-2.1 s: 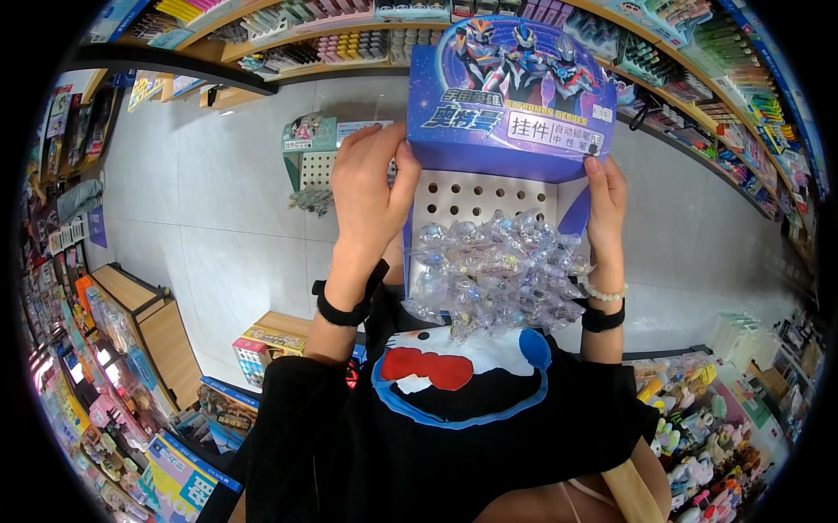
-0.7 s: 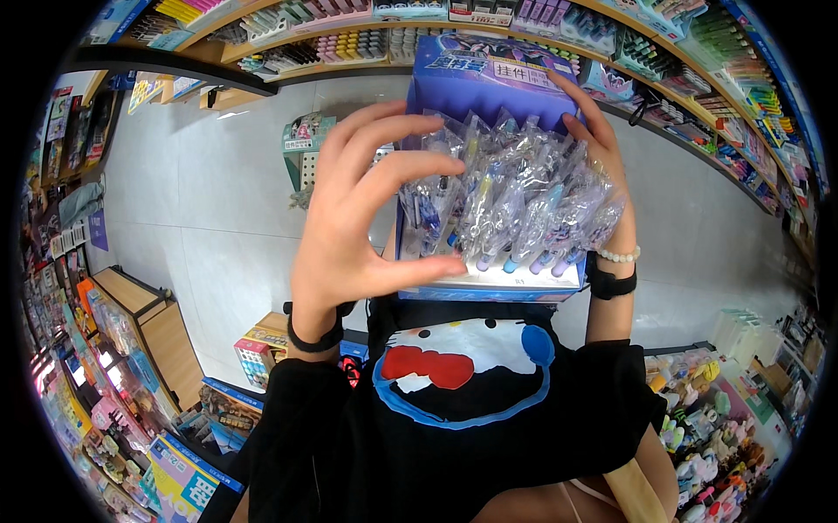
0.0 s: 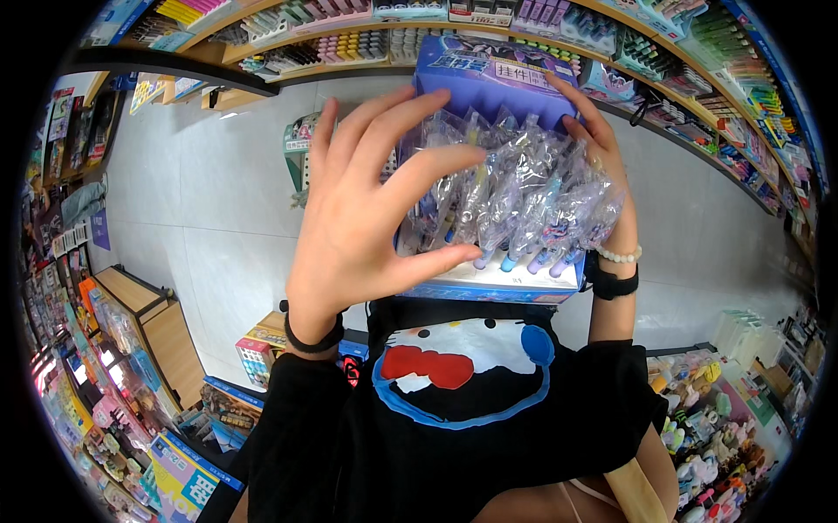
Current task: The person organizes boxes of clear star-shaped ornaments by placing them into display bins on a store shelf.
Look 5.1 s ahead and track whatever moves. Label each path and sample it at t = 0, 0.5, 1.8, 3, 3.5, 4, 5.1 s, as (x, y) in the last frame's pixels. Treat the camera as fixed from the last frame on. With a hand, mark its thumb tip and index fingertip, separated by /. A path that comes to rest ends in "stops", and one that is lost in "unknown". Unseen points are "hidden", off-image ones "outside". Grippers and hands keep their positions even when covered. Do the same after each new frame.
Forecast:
purple display box of wrapped pens: (494, 170) (486, 178) (508, 136) hidden (505, 138) hidden (505, 139)
left hand: (465, 244)/(456, 168) (449, 267)/(459, 208) (513, 223)/(514, 182) (495, 224)/(509, 183) (523, 240)/(526, 188) (545, 226)/(542, 183) (557, 252)/(610, 216)
right hand: (565, 125)/(550, 83) (551, 141)/(544, 100) (563, 123)/(555, 80) unknown

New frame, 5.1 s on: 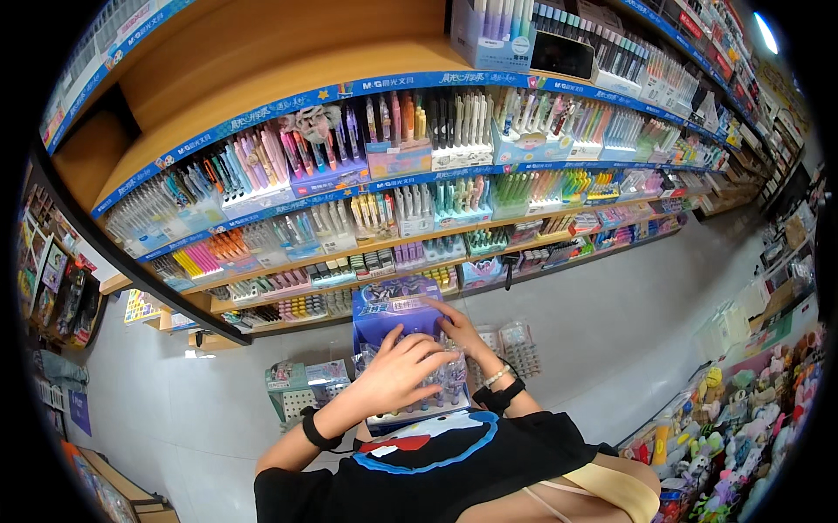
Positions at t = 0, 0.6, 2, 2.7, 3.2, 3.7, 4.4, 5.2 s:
left hand: (439, 388)/(454, 357) (456, 377)/(456, 343) (453, 384)/(452, 340) (457, 388)/(458, 346) (455, 394)/(474, 363) (453, 389)/(472, 360) (455, 395)/(475, 364) (407, 383)/(409, 347)

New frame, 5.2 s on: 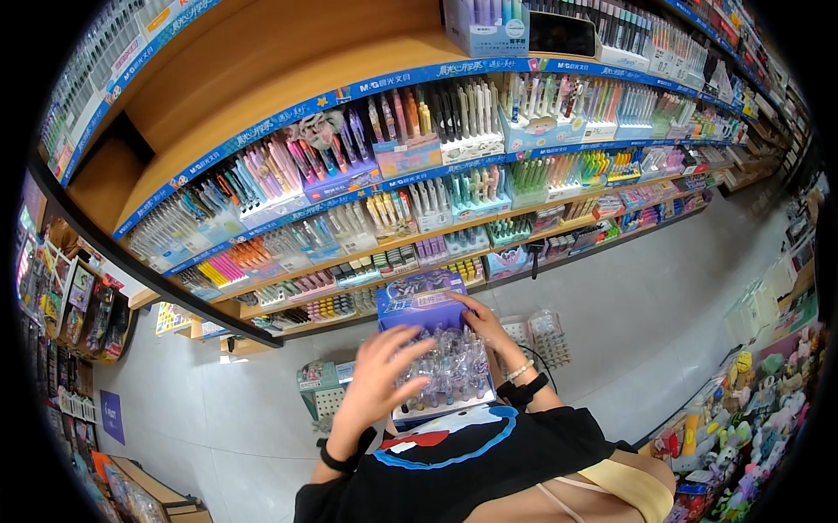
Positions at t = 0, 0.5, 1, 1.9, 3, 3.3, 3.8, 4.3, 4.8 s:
purple display box of wrapped pens: (433, 346) (430, 347) (429, 345) (185, 286) (118, 195) (126, 180) stops
left hand: (426, 380)/(426, 344) (395, 403)/(380, 392) (396, 410)/(382, 386) (163, 381)/(179, 362) (92, 246)/(111, 244) (96, 229)/(113, 230) (156, 185)/(115, 203) (148, 183)/(119, 199) (145, 183)/(118, 201)
right hand: (463, 313)/(448, 295) (459, 312)/(445, 295) (468, 304)/(455, 290) (430, 263)/(418, 244) (554, 303)/(546, 295) (548, 303)/(540, 295) (545, 296)/(540, 289) (529, 296)/(523, 290) (533, 302)/(528, 296)

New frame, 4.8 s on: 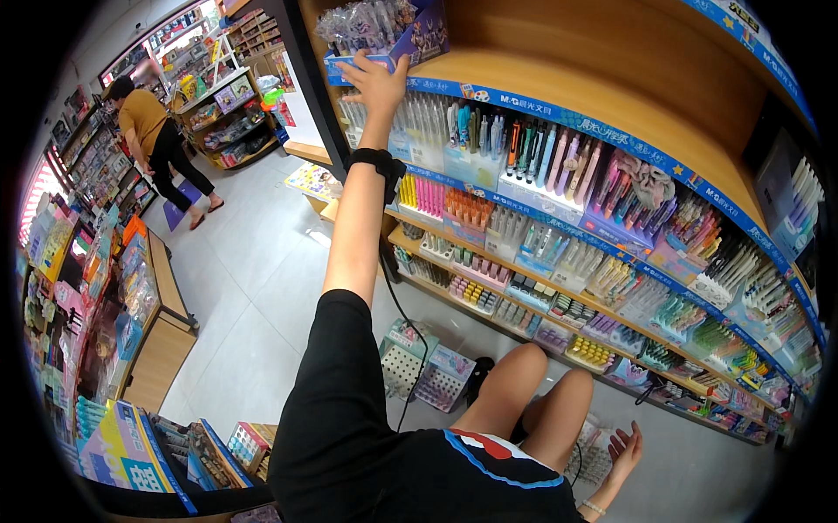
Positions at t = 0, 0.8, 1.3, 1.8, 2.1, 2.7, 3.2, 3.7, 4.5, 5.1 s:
purple display box of wrapped pens: (385, 35) hidden hidden hidden hidden hidden hidden hidden (409, 41) (409, 41)
teal display box of wrapped pens: (406, 356) (406, 356) (406, 356) (411, 357) (405, 364) (377, 324) (410, 290) (520, 356) (570, 376) (570, 360)
left hand: (409, 58)/(362, 51) (307, 237)/(280, 210) (403, 361)/(393, 352) (393, 348)/(387, 336) (388, 353)/(384, 348) (349, 323)/(344, 319) (351, 279)/(347, 267) (464, 290)/(464, 272) (557, 323)/(562, 308) (558, 323)/(558, 311)
right hand: (636, 432)/(634, 422) (632, 418)/(628, 410) (631, 393)/(629, 383) (665, 427)/(667, 420) (646, 400)/(648, 396) (533, 343)/(539, 318) (497, 511)/(496, 484) (670, 516)/(720, 480) (603, 398)/(592, 380) (586, 391)/(579, 375)

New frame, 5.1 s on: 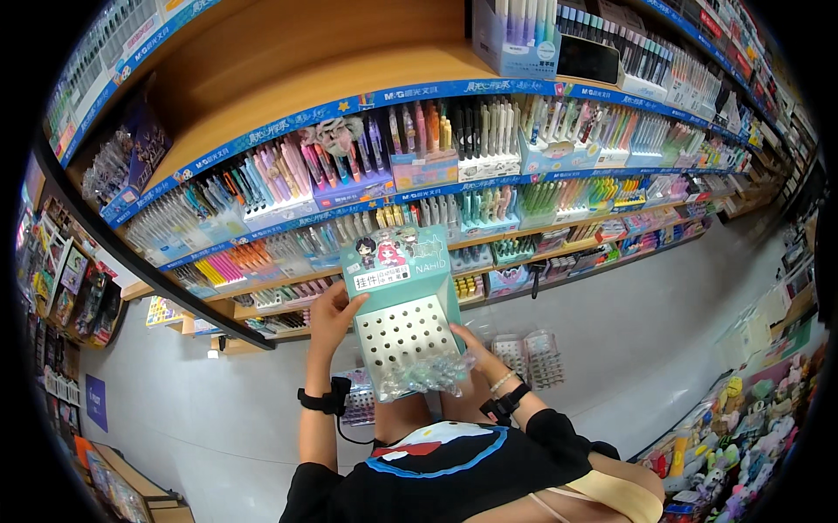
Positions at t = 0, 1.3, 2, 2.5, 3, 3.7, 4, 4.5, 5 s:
teal display box of wrapped pens: (406, 316) (411, 293) (411, 299) (397, 316) (395, 321) (399, 316) (401, 313) (398, 314) (395, 317)
left hand: (363, 298)/(359, 287) (388, 364)/(379, 334) (386, 370)/(385, 340) (393, 361)/(382, 351) (389, 368)/(387, 355) (411, 361)/(414, 343) (404, 376)/(402, 358) (411, 375)/(409, 360) (413, 369)/(407, 356)
right hand: (451, 328)/(442, 318) (452, 299)/(427, 307) (452, 302)/(432, 307) (440, 313)/(425, 317) stops

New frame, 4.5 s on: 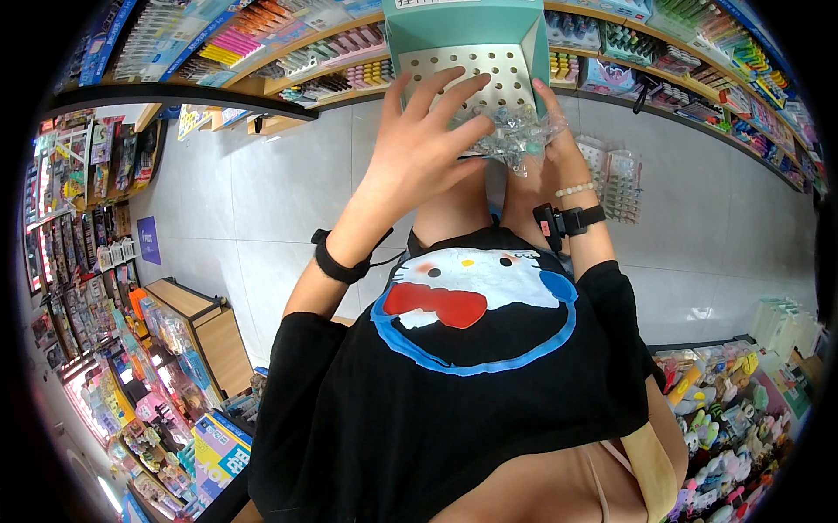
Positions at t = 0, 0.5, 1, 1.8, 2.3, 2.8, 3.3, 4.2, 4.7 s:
left hand: (472, 155)/(473, 132) (477, 147)/(471, 125) (467, 126)/(467, 115) (491, 125)/(497, 105) (491, 126)/(485, 105) (508, 124)/(520, 110) (506, 132)/(514, 116) (497, 137)/(495, 116) (520, 132)/(521, 116)

